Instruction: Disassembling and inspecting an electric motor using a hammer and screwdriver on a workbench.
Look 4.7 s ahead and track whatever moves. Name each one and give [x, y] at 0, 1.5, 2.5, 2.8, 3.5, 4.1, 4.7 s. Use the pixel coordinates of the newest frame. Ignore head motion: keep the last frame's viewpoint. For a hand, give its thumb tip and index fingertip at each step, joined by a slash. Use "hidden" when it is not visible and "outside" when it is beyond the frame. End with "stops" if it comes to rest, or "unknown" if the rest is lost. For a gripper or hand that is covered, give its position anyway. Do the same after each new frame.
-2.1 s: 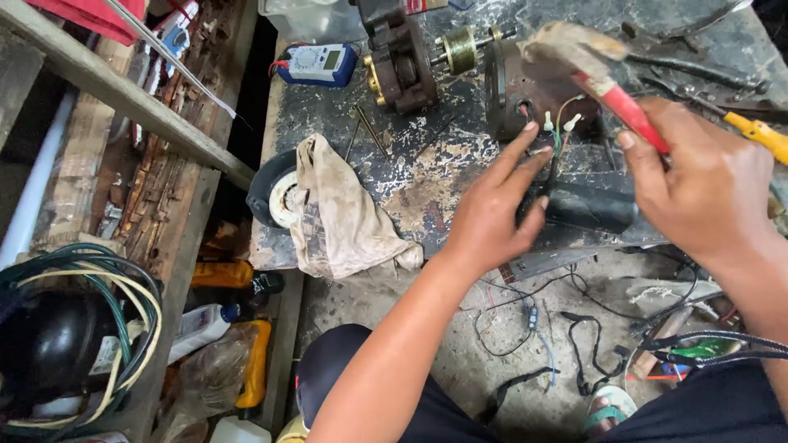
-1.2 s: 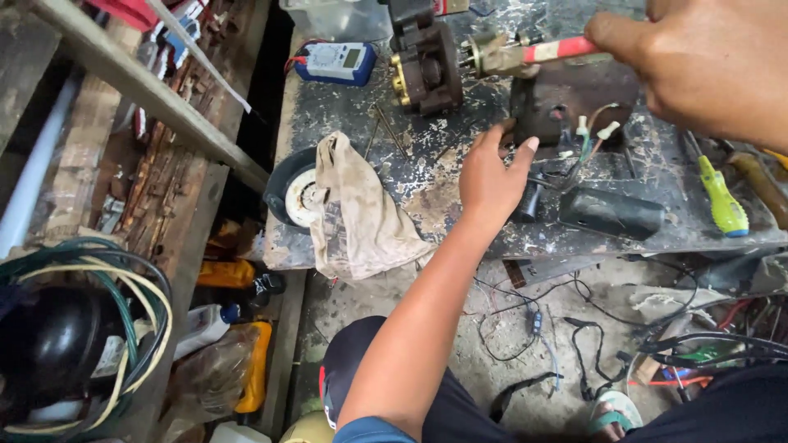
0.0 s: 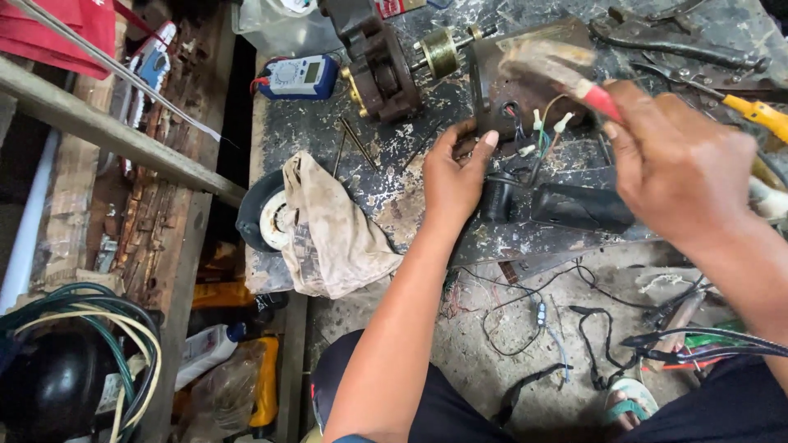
red-handled claw hammer: [608, 107] [680, 120] [629, 122] [601, 116] [602, 124] [607, 118] [617, 119]
left hand: [492, 137]/[478, 122] [500, 168]/[472, 120] [504, 170]/[473, 120] stops
right hand: [609, 114]/[610, 90] [674, 128]/[687, 98] [627, 132]/[636, 103] [602, 127]/[607, 96] [603, 131]/[602, 103] [609, 127]/[611, 97] [617, 123]/[613, 101]

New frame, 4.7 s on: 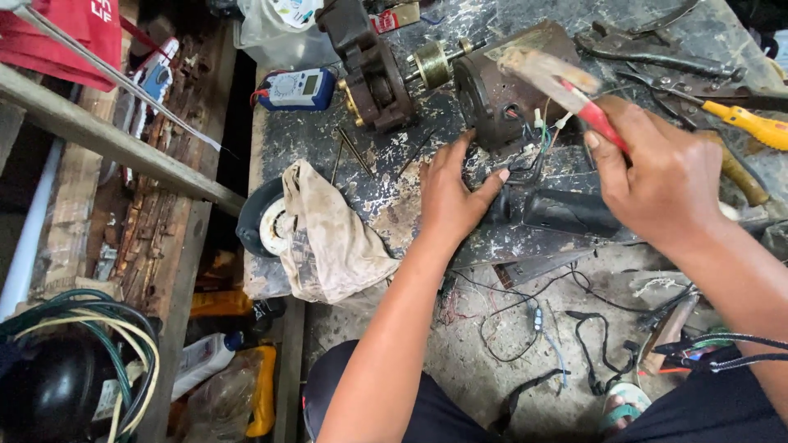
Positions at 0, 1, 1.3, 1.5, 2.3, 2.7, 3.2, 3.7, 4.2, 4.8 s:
red-handled claw hammer: [602, 124] [598, 126] [593, 121] [594, 122] [632, 123] [636, 125] [636, 124] [677, 126] [663, 120] [658, 110]
small black cylindrical capacitor: [499, 206] [499, 206] [499, 206] [499, 206] [499, 206] [499, 206] [522, 198] [518, 201] [515, 198] [508, 199]
left hand: [502, 174]/[470, 130] [506, 174]/[475, 128] [507, 172]/[474, 128] [507, 173]/[473, 127] [506, 172]/[474, 128] [502, 171]/[475, 128] [560, 189]/[529, 162] [547, 196]/[532, 186] [548, 196]/[528, 168] [533, 174]/[476, 118]
right hand: [602, 129]/[598, 108] [591, 134]/[598, 108] [588, 132]/[593, 99] [592, 138]/[598, 101] [623, 130]/[629, 104] [630, 131]/[635, 111] [634, 136]/[643, 117] [660, 124]/[665, 109] [651, 120]/[657, 106] [645, 115]/[654, 76]

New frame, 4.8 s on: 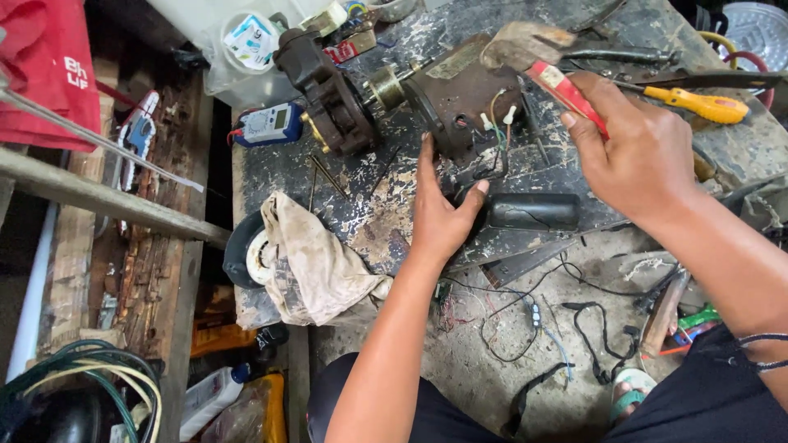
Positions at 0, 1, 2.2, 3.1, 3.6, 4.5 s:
red-handled claw hammer: [584, 108] [529, 115] [674, 81] [645, 124] [646, 127] [612, 121]
round dark motor end cap: [424, 118] [424, 118] [424, 118] [425, 117] [449, 122] [455, 127]
left hand: [483, 181]/[426, 135] [473, 184]/[428, 130] [454, 164]/[422, 139] [464, 125]/[415, 66] [489, 129]/[425, 80] [499, 147]/[420, 78]
right hand: [572, 114]/[575, 78] [528, 129]/[530, 95] [656, 88]/[680, 64] [635, 131]/[641, 113] [634, 134]/[642, 110] [600, 134]/[596, 95]

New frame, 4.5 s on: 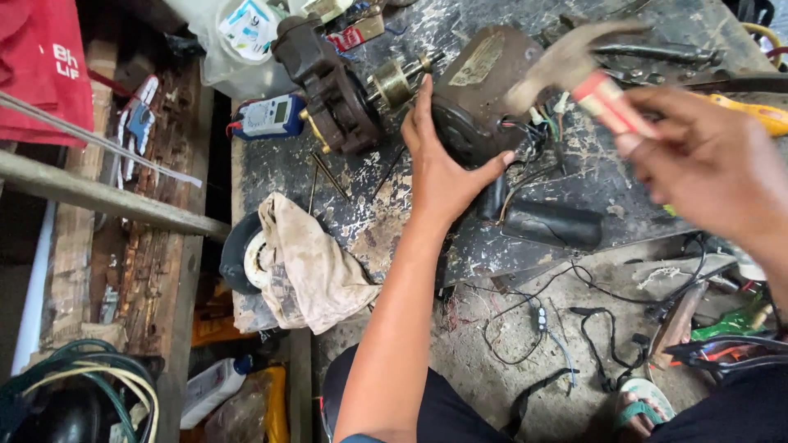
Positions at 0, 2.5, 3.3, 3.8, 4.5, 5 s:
red-handled claw hammer: [638, 130] [684, 105] [690, 129] stops
brown cylindrical motor housing: [490, 91] [493, 89] [493, 89] [493, 89] [507, 90] [476, 93]
round dark motor end cap: [462, 132] [390, 209] [398, 202] [418, 223] stops
black curved capacitor cover: [553, 225] [553, 225] [581, 202] [730, 61] [594, 155] [621, 127]
left hand: [509, 157]/[425, 79] [372, 184]/[363, 178] [424, 171]/[420, 159] [489, 160]/[472, 137] [432, 105]/[511, 42] [438, 131]/[463, 52]
right hand: [624, 147]/[621, 101] [678, 115]/[674, 89] [588, 229]/[584, 189] [711, 85]/[759, 30] [591, 173]/[618, 140] [596, 169]/[611, 173]

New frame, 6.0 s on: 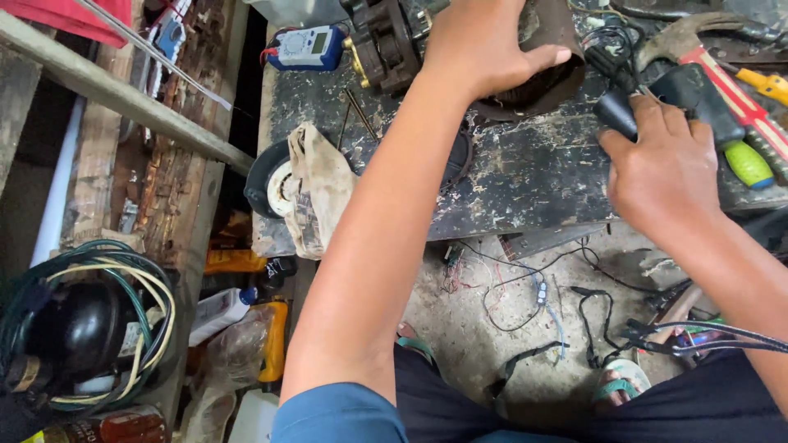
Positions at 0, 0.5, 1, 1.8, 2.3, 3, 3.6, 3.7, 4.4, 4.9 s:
brown cylindrical motor housing: [534, 55] [524, 54] [524, 54] [514, 83] [516, 81] [520, 67] [521, 64] [522, 72] [524, 84] [520, 78]
orange-yellow handled screwdriver: [766, 84] [753, 90] outside [568, 135] [528, 152] [544, 140] [543, 143] [518, 156] [523, 161] [541, 150]
left hand: [563, 54]/outside [474, 68]/[454, 35] [414, 123]/[415, 105] [466, 110]/[470, 61] [479, 96]/[480, 55] stops
right hand: [618, 164]/[604, 135] [767, 88]/[781, 72] outside [580, 156]/[580, 132] [559, 169]/[544, 139] [554, 168]/[542, 137] [549, 176]/[545, 139] [537, 182]/[535, 145] [543, 183]/[536, 150] [544, 167]/[542, 137]

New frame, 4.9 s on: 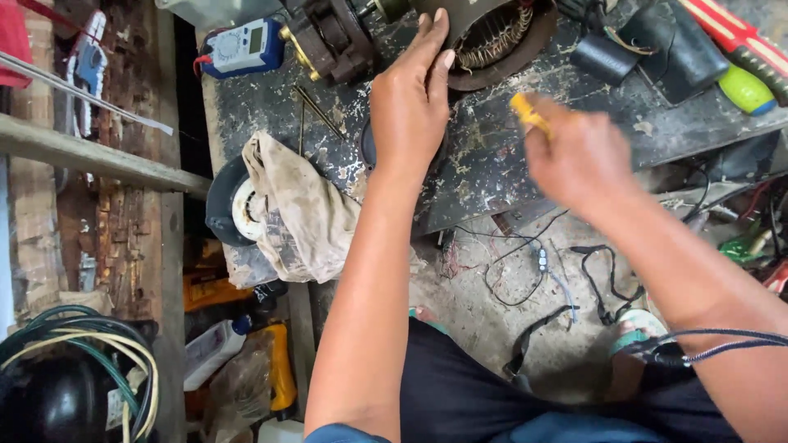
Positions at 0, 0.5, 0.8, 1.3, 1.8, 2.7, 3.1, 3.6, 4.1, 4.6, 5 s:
orange-yellow handled screwdriver: [527, 112] [515, 104] [479, 121] [489, 111] [516, 99] [562, 64] [562, 60] [545, 90] [515, 120] [488, 114] [510, 114]
left hand: [447, 55]/[443, 13] [446, 56]/[442, 16] [444, 57]/[440, 15] [423, 70]/[437, 14] [438, 75]/[438, 21] [454, 84]/[455, 17] [454, 86]/[459, 20] [452, 86]/[459, 21] [437, 89]/[456, 16] stops
right hand: [533, 130]/[524, 97] [517, 130]/[508, 101] [498, 133]/[489, 98] [501, 127]/[488, 93] [552, 119]/[542, 91] [564, 92]/[558, 42] [568, 96]/[555, 50] [561, 114]/[545, 68] [534, 125]/[517, 93] [510, 129]/[497, 92] [524, 126]/[508, 91]

